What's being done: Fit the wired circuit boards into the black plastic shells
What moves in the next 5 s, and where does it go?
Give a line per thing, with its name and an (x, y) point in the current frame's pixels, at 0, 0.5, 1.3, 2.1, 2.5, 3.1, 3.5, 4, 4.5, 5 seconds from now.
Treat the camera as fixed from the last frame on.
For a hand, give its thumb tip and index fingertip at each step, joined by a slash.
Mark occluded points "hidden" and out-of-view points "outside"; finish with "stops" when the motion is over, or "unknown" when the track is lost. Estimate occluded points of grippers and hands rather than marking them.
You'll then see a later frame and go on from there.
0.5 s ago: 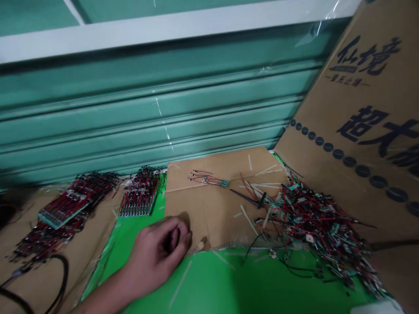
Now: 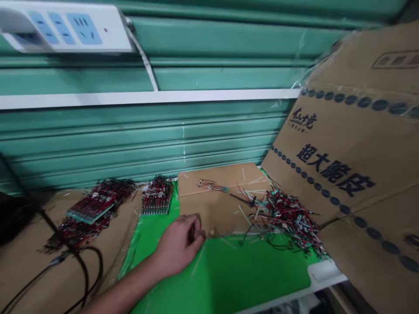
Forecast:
black plastic shell: hidden (304, 290) (224, 166) (176, 228) (171, 233) (151, 242) stops
strip of wired circuit boards: (213, 186) (213, 186) (213, 186) (212, 187) (206, 175) (188, 190) (190, 192) (193, 194) (193, 194) (209, 186)
left hand: (200, 231)/(198, 236) (194, 230)/(191, 237) (188, 216)/(188, 224) (194, 228)/(189, 220) (193, 227)/(186, 227) (184, 213)/(187, 220) (184, 216)/(184, 223) (186, 218)/(185, 225) (178, 208)/(180, 213) (180, 207)/(183, 210)

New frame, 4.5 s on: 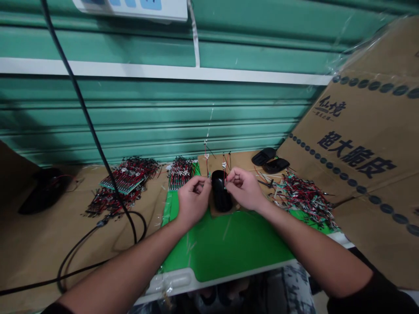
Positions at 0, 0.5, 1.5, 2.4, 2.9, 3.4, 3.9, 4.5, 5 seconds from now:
small wired circuit board: (207, 162) (209, 161) (218, 173) (216, 171) (215, 172) (211, 176) (213, 178) (214, 178) (216, 179)
left hand: (211, 180)/(211, 185) (213, 179)/(213, 183) (217, 182)/(215, 184) (218, 182)/(215, 185) (218, 182)/(214, 186) (208, 179)/(206, 184) (212, 180)/(211, 183) (218, 179)/(212, 185) (216, 182)/(209, 174)
right hand: (224, 184)/(229, 184) (238, 173)/(237, 172) (217, 189)/(216, 194) (217, 192)/(220, 198) (217, 190)/(221, 198) (219, 178)/(219, 182) (218, 182)/(217, 184) (221, 177)/(219, 178) (226, 174)/(224, 173)

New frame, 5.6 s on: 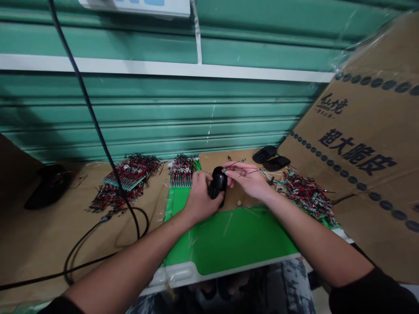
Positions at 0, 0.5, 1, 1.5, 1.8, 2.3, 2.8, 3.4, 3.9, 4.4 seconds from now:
black plastic shell: (218, 184) (214, 180) (214, 181) (215, 184) (213, 183) (205, 181) (204, 184) (219, 191) (221, 196) (220, 194)
small wired circuit board: (232, 169) (234, 171) (230, 179) (228, 183) (227, 183) (219, 180) (220, 179) (223, 180) (224, 186) (223, 184)
left hand: (220, 193)/(214, 180) (216, 189)/(213, 178) (223, 186)/(214, 175) (221, 180)/(214, 175) (219, 179)/(214, 176) (212, 176)/(207, 178) (208, 172)/(209, 176) (226, 189)/(224, 181) (226, 189)/(228, 184) (224, 180)/(223, 186)
right hand: (226, 172)/(223, 168) (225, 173)/(224, 167) (221, 179)/(218, 175) (220, 183)/(217, 178) (219, 183)/(217, 178) (229, 189)/(222, 181) (226, 180)/(225, 178) (224, 178)/(222, 178) stops

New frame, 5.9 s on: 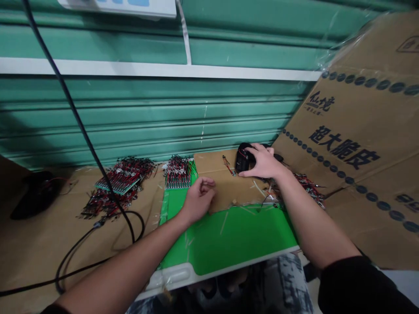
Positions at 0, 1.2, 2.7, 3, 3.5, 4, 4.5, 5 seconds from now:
black plastic shell: (244, 159) (238, 158) (232, 159) (239, 154) stops
black plastic shell: hidden (256, 153) (217, 191) (218, 193) stops
strip of wired circuit boards: (228, 164) (228, 164) (228, 164) (228, 164) (225, 166) (218, 165) stops
left hand: (217, 190)/(213, 184) (218, 193)/(216, 189) (217, 188)/(206, 185) (220, 189)/(208, 189) (216, 184)/(207, 189) (215, 181)/(214, 185) (215, 185)/(212, 192) (212, 185)/(212, 193)
right hand: (240, 174)/(244, 150) (252, 157)/(262, 141) (235, 167)/(235, 154) (239, 163)/(241, 154) (229, 171)/(231, 174) (214, 179)/(219, 179) (213, 181)/(219, 183) (213, 181)/(219, 183)

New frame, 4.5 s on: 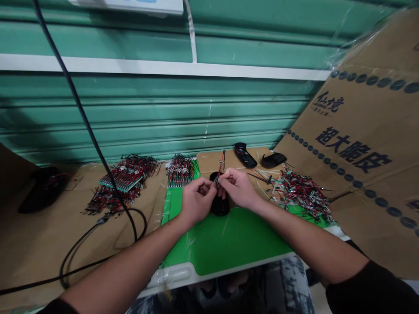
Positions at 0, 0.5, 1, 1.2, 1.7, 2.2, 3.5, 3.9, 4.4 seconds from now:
strip of wired circuit boards: (221, 167) (221, 167) (221, 168) (221, 164) (226, 162) (231, 171) (227, 166) stops
small wired circuit board: hidden hidden (210, 165) (212, 166) (216, 168) (217, 169) (217, 166) (214, 168) (210, 174)
left hand: (218, 185)/(215, 191) (215, 185)/(214, 193) (210, 176)/(208, 182) (212, 175)/(209, 181) (215, 178)/(212, 183) (215, 182)/(211, 187) (215, 178)/(214, 179) (215, 179)/(214, 181) (214, 178)/(208, 182)
right hand: (216, 180)/(221, 183) (216, 181)/(222, 183) (223, 173)/(229, 173) (225, 171)/(227, 166) (221, 169)/(221, 173) (231, 162)/(230, 167) (215, 182)/(216, 186) (214, 186)/(217, 191) (217, 178)/(219, 180)

